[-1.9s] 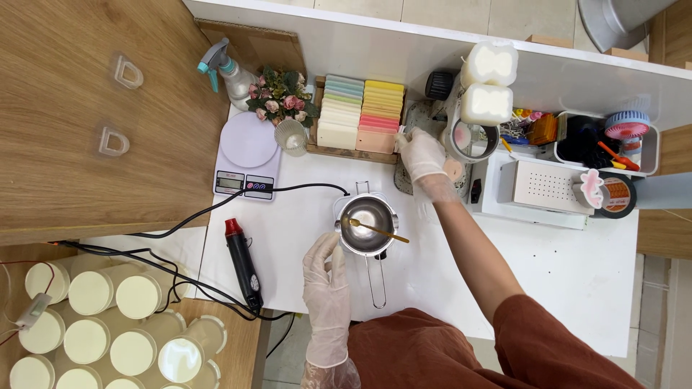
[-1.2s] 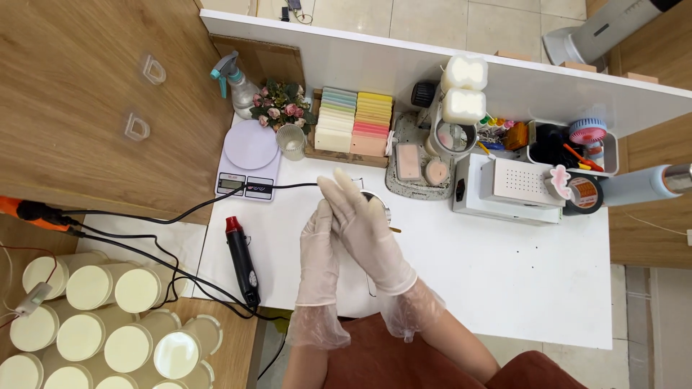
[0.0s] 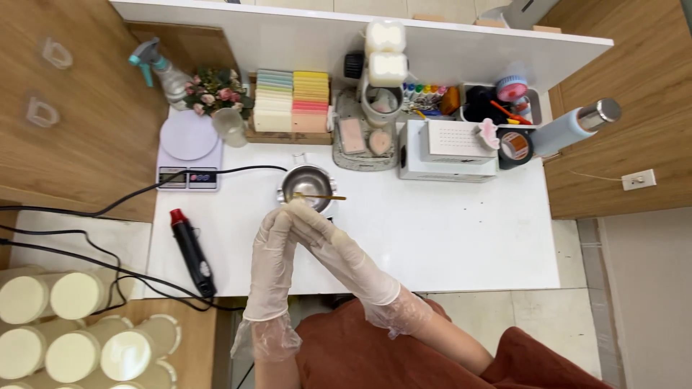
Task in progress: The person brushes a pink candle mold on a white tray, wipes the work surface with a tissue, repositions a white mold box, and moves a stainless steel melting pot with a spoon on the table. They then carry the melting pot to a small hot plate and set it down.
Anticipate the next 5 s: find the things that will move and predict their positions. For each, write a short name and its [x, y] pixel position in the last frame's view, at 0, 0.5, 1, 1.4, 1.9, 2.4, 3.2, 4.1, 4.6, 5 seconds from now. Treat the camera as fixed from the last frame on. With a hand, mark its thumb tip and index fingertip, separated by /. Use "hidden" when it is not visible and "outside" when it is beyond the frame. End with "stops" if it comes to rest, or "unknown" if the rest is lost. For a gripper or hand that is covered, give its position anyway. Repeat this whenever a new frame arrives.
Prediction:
stainless steel melting pot with spoon: [307, 189] [307, 189] [307, 189] [307, 189] [307, 189] [307, 189] [307, 189] [307, 189] [307, 189] [301, 175]
black hot plate plug with cord: outside outside outside outside outside outside outside [131, 160] [381, 124] [404, 182]
left hand: [282, 218]/[292, 208] [403, 227]/[396, 220] [458, 246]/[447, 254] [430, 248]/[427, 260] [292, 241]/[299, 234] outside outside outside [222, 222]/[212, 219] [318, 224]/[316, 226]
right hand: [344, 232]/[294, 205] [487, 178]/[417, 154] [521, 153]/[467, 113] [472, 164]/[427, 122] [199, 184]/[179, 162] outside outside [135, 176]/[138, 160] [380, 126]/[380, 114] [409, 189]/[407, 182]

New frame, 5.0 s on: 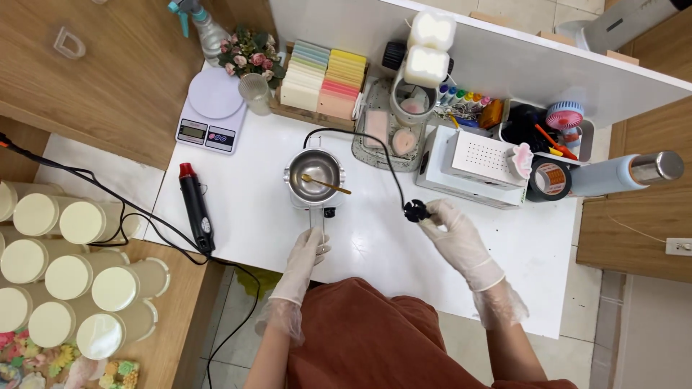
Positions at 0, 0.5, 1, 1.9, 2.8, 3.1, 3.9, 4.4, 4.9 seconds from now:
stainless steel melting pot with spoon: [315, 176] [314, 182] [294, 186] [285, 191] [296, 187] [289, 193] [325, 185] [376, 127] [424, 87]
black hot plate plug with cord: [415, 211] [377, 283] [335, 285] stops
white rounded square candle: [426, 66] [426, 66] [426, 66] [472, 130] [472, 165] stops
white wavy-edged candle: [432, 30] [432, 30] [432, 30] [432, 30] [432, 30] [425, 43] [490, 175] [468, 258] [462, 255]
left hand: [319, 230]/[318, 230] [306, 228]/[323, 240] [284, 236]/[303, 250] [271, 242]/[290, 258] [276, 238]/[295, 257] [268, 246]/[290, 264] [296, 233]/[312, 256] [351, 185]/[371, 209] [404, 139]/[423, 161]
right hand: [417, 222]/[417, 213] [383, 279]/[383, 272] [361, 233]/[367, 213] [463, 129]/[519, 101] [442, 94]/[470, 32] [420, 71]/[434, 17] [483, 195]/[502, 160] [453, 260]/[487, 257] [441, 254]/[481, 253]

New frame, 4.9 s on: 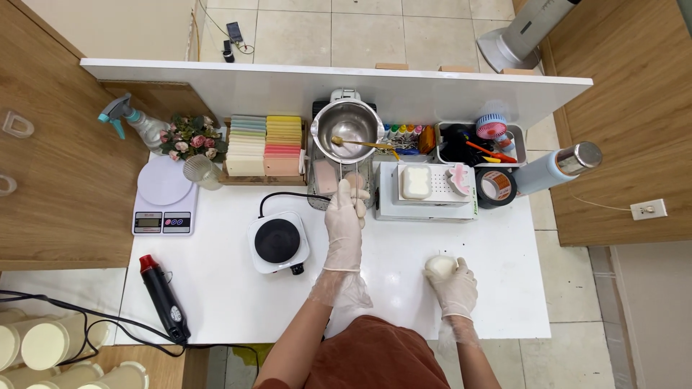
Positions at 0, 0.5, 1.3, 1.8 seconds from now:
left hand: [341, 183]/[365, 198] [368, 188]/[390, 196] [295, 264]/[302, 257] [276, 301]/[291, 293]
right hand: [423, 273]/[462, 260] [440, 240]/[455, 227] [438, 130]/[431, 130] [361, 82]/[355, 81]

